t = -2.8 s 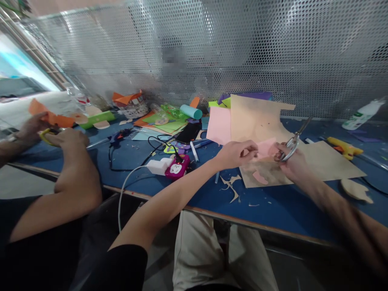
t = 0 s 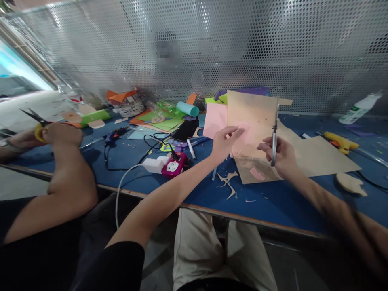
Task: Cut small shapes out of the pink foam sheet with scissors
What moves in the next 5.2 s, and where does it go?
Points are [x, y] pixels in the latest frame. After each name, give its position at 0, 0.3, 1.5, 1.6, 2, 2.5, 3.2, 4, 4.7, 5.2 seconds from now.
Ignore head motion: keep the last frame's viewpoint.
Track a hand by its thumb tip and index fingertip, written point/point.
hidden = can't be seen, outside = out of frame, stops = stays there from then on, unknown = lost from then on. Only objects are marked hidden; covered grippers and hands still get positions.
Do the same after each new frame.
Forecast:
silver metal scissors: [275, 132] [276, 133] [283, 137] [284, 138] [282, 139] [282, 139] [289, 138] [290, 138] [284, 140] [281, 141]
small pink foam sheet: [244, 141] [250, 144] [255, 143] [255, 143] [255, 143] [254, 143] [257, 139] [257, 139] [253, 139] [254, 146]
left hand: [245, 128]/[244, 133] [248, 136]/[249, 138] [256, 142]/[252, 144] [256, 143]/[252, 144] [256, 144]/[252, 145] [257, 145]/[252, 146] [254, 142]/[245, 133] [248, 136]/[247, 144] [249, 140]/[245, 149] [256, 149]/[246, 157]

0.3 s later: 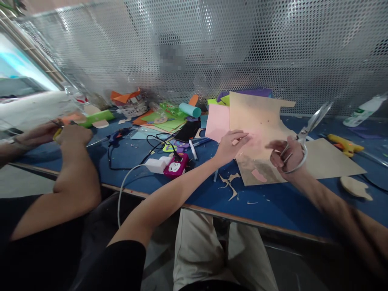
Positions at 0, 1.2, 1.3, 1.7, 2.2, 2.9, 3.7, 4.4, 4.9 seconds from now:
silver metal scissors: [279, 134] [286, 139] [286, 140] [284, 141] [284, 140] [291, 139] [293, 140] [287, 141] [284, 143]
small pink foam sheet: [252, 145] [257, 144] [258, 144] [257, 144] [256, 145] [259, 141] [259, 140] [255, 140] [256, 148]
left hand: [250, 137]/[251, 139] [258, 144]/[254, 145] [258, 144]/[254, 146] [258, 145]/[254, 146] [259, 146]/[254, 147] [256, 143]/[247, 134] [250, 137]/[249, 145] [251, 141]/[247, 151] [258, 150]/[248, 158]

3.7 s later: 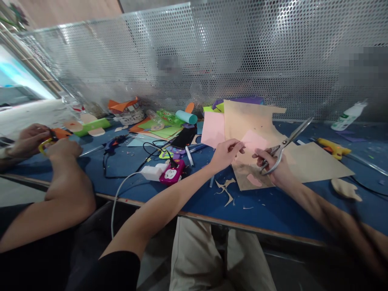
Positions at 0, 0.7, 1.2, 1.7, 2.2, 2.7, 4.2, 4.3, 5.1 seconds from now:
silver metal scissors: [284, 145] [279, 146] [276, 148] [259, 155] [257, 160] [256, 158] [256, 156] stops
small pink foam sheet: [253, 145] [250, 146] [251, 153] [231, 139] [236, 141] [242, 144] [248, 145] [249, 145] [248, 150]
left hand: [244, 143]/[244, 151] [246, 147]/[242, 156] [252, 155]/[243, 163] [225, 128]/[226, 139] [236, 137]/[236, 146] [244, 143]/[241, 150] [251, 149]/[243, 161] [251, 149]/[243, 160] [249, 145]/[241, 158]
right hand: [257, 150]/[258, 156] [255, 152]/[255, 157] [253, 156]/[263, 164] [250, 163]/[252, 165] [250, 169]/[253, 168] [253, 169]/[255, 171] stops

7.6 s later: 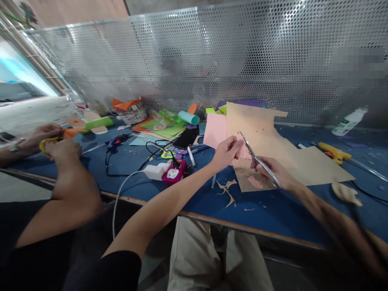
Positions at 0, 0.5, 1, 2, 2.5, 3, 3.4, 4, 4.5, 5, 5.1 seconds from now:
silver metal scissors: [254, 156] [253, 156] [253, 156] [254, 154] [252, 154] [254, 155] [254, 156] [254, 155] [253, 156] [259, 150] [266, 146]
left hand: [245, 140]/[237, 150] [244, 140]/[237, 150] [245, 141]/[237, 151] [251, 145]/[240, 153] [246, 139]/[240, 150] [250, 144]/[241, 154] [249, 145]/[241, 155] [248, 142]/[245, 147] [251, 146]/[244, 155] stops
right hand: [256, 167]/[253, 170] [257, 168]/[255, 172] [256, 168]/[257, 173] [255, 166]/[259, 170] [252, 166]/[256, 170] [258, 170]/[256, 170] [261, 170]/[256, 171] [253, 165]/[257, 169] [259, 168]/[256, 170] [252, 161]/[260, 166] [255, 157]/[260, 158]

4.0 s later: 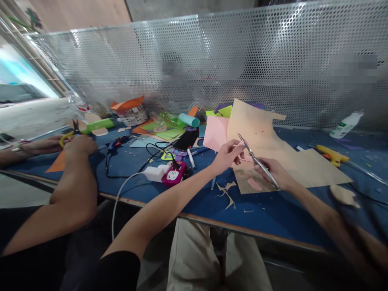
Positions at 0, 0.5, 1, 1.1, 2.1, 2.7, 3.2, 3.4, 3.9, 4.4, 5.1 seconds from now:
silver metal scissors: [253, 157] [253, 158] [258, 152] [265, 148] [269, 145] [253, 161] stops
small pink foam sheet: [244, 151] [244, 153] [242, 152] [242, 153] [249, 157] [234, 149] [236, 147] [236, 146] stops
left hand: [247, 145]/[244, 149] [250, 148]/[243, 157] [249, 148]/[242, 153] [250, 150]/[242, 155] [254, 161]/[247, 171] [235, 137]/[231, 149] [240, 142]/[236, 154] [242, 144]/[238, 155] [244, 145]/[237, 158] [244, 146]/[241, 158] [245, 146]/[235, 162]
right hand: [252, 167]/[257, 171] [258, 170]/[255, 172] [252, 163]/[259, 168] [255, 159]/[259, 160] [254, 159]/[260, 157] [252, 176]/[252, 170] [256, 175]/[253, 174] [259, 174]/[252, 174] [263, 174]/[253, 175] [263, 174]/[254, 174] [258, 174]/[256, 176]

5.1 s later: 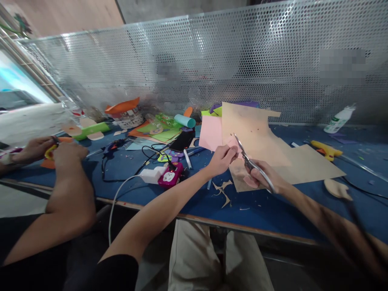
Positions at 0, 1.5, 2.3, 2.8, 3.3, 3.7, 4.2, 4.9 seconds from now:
small pink foam sheet: [233, 146] [238, 150] [237, 152] [235, 152] [238, 156] [237, 150] stops
left hand: [239, 145]/[230, 161] [239, 147]/[234, 164] [238, 149]/[235, 167] [235, 145]/[235, 162] [238, 152]/[238, 166] [239, 145]/[236, 156] [239, 143]/[238, 150] [242, 146]/[238, 154]

